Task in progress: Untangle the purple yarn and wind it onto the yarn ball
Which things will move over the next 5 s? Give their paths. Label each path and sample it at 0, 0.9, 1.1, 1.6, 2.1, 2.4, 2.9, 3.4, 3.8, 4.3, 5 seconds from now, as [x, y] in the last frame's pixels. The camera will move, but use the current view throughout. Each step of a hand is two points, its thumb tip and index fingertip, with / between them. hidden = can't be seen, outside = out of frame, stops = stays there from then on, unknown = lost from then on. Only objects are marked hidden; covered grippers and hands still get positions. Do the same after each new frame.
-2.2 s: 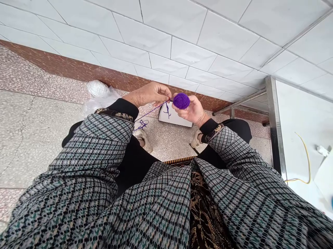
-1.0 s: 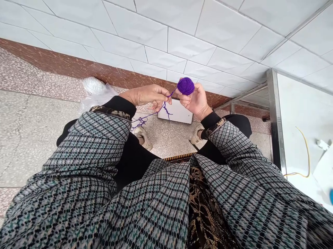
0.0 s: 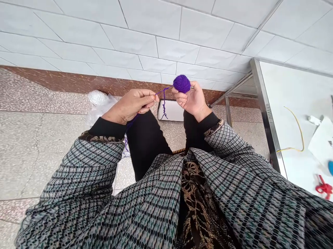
purple yarn ball: [182, 84] [195, 64] [210, 70] [223, 75] [225, 79] [225, 84] [224, 87] [224, 87] [225, 87] [226, 90] [228, 93]
loose tangled purple yarn: [164, 93] [174, 80] [176, 88] [145, 89] [165, 90] [170, 98] [169, 103] [166, 101] [167, 104] [171, 106] [176, 109]
left hand: [158, 100]/[156, 102] [141, 68]/[145, 74] [131, 79]/[136, 82] [129, 97]/[125, 98] [141, 101]/[139, 102] [149, 107]/[147, 109] [149, 113]/[148, 116] [139, 110]/[140, 111] [141, 114]/[143, 115] [148, 115]/[150, 117] [154, 118]/[155, 119]
right hand: [184, 79]/[178, 82] [200, 51]/[192, 62] [212, 63]/[207, 70] [225, 66]/[220, 76] [225, 78]/[224, 80] [226, 84]/[225, 85] [227, 86]/[223, 88] [229, 81]/[222, 87] [232, 79]/[222, 88] [233, 84]/[224, 91] [234, 87]/[226, 94]

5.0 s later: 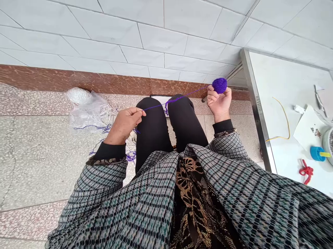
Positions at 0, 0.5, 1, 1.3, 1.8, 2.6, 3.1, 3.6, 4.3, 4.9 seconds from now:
purple yarn ball: [220, 86] [229, 79] [206, 75] [190, 61] [204, 62] [185, 61] [196, 64] [194, 64] [191, 69] [184, 89]
loose tangled purple yarn: [166, 104] [173, 95] [157, 91] [153, 97] [149, 96] [148, 112] [148, 108] [149, 109] [156, 112] [153, 103]
left hand: [144, 115]/[145, 116] [110, 103]/[109, 102] unknown
right hand: [225, 79]/[217, 86] [236, 72]/[222, 77] [214, 66]/[204, 71] [200, 49]/[190, 57] [209, 52]/[203, 62] [181, 45]/[182, 62] [197, 50]/[194, 65] [190, 47]/[192, 68] [184, 48]/[185, 65] [176, 85]/[175, 89]

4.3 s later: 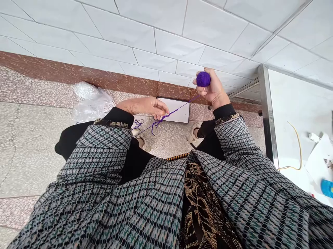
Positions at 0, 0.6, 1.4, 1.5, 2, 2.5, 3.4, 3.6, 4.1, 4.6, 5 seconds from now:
purple yarn ball: [203, 80] [193, 99] [179, 108] [176, 109] [168, 111] [174, 112] [186, 101] [185, 102] [183, 104] [181, 105] [180, 106]
loose tangled purple yarn: [161, 120] [160, 110] [158, 96] [158, 96] [157, 96] [161, 110] [169, 105] [169, 106] [165, 104] stops
left hand: [164, 116]/[167, 116] [166, 101]/[162, 103] [158, 81]/[156, 88] [160, 79]/[155, 87] [163, 80]/[157, 87] [155, 94]/[159, 94] [169, 101]/[169, 105] [170, 107]/[171, 108] [168, 101]/[167, 104] [167, 100]/[167, 97] [167, 101]/[167, 98]
right hand: [199, 58]/[198, 75] [185, 94]/[184, 97] [170, 105]/[165, 102] [167, 104]/[162, 102] [152, 102]/[155, 105] [157, 103]/[164, 106] [176, 92]/[178, 94] [176, 92]/[178, 95] [172, 94]/[174, 97] [169, 95]/[168, 98] [166, 98]/[169, 103]

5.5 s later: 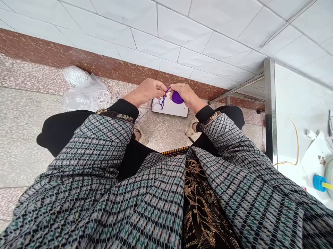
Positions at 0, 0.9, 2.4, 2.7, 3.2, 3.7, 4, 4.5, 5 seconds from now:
purple yarn ball: [177, 97] [184, 94] [183, 105] [181, 105] [180, 105] [180, 107] [185, 105] [186, 110] [190, 113]
loose tangled purple yarn: [164, 97] [166, 95] [162, 93] [162, 93] [163, 98] [149, 91] [145, 88] [164, 104] [162, 107]
left hand: [164, 94]/[167, 94] [148, 88]/[149, 76] [160, 90]/[158, 90] [162, 90]/[157, 91] [162, 97]/[158, 98] [150, 86]/[148, 85] [141, 84]/[140, 84] [142, 94]/[138, 105] [140, 88]/[134, 100]
right hand: [168, 84]/[169, 90] [173, 78]/[173, 82] [166, 91]/[167, 100] [165, 94]/[168, 100] [173, 98]/[173, 99] [170, 97]/[171, 98] [171, 90]/[172, 92] [173, 96]/[170, 98] [175, 96]/[168, 107]

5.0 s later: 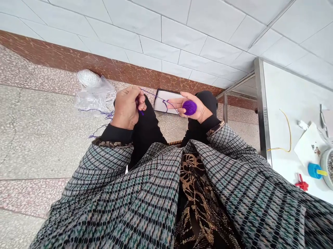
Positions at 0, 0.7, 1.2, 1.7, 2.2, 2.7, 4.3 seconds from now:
purple yarn ball: [189, 108] [191, 107] [191, 105] [196, 104] [196, 106] [214, 100] [261, 68]
loose tangled purple yarn: [164, 102] [167, 101] [167, 99] [169, 98] [163, 92] [158, 91] [113, 79]
left hand: [145, 83]/[140, 94] [152, 92]/[146, 101] [152, 92]/[147, 101] [151, 91]/[147, 100] [153, 80]/[150, 91] [123, 75]/[124, 87] [62, 96]/[52, 96]
right hand: [175, 92]/[169, 102] [177, 91]/[176, 98] [178, 87]/[177, 96] [182, 85]/[180, 95] [181, 97]/[186, 104] [204, 87]/[212, 92] [264, 64]/[264, 61]

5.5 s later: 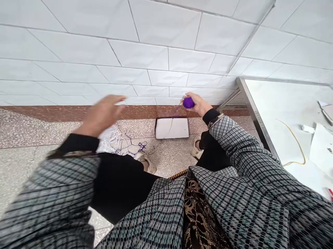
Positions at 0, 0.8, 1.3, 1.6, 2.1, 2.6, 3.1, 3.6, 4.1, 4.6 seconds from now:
purple yarn ball: [189, 102] [151, 97] [164, 108] [178, 88] [187, 88] [189, 80] [193, 85] [205, 75] [181, 121] [174, 114]
loose tangled purple yarn: [156, 144] [167, 130] [158, 130] [158, 132] [154, 125] [155, 125] [153, 126] [155, 132] [146, 111] [151, 131]
left hand: [140, 110]/[143, 100] [149, 94]/[158, 99] [163, 100]/[167, 100] [171, 113]/[170, 118] [166, 115]/[161, 118] [166, 117]/[165, 118] [164, 116]/[159, 118] [169, 126]/[162, 128] [150, 109]/[143, 113] [164, 117]/[160, 121]
right hand: [185, 95]/[185, 96] [174, 125]/[174, 124] [160, 105]/[162, 102] [172, 89]/[179, 88] [190, 90]/[183, 88] [186, 82]/[187, 81] [196, 90]/[185, 85] [200, 69]/[199, 75] [186, 122]/[179, 114] [174, 118]/[173, 109]

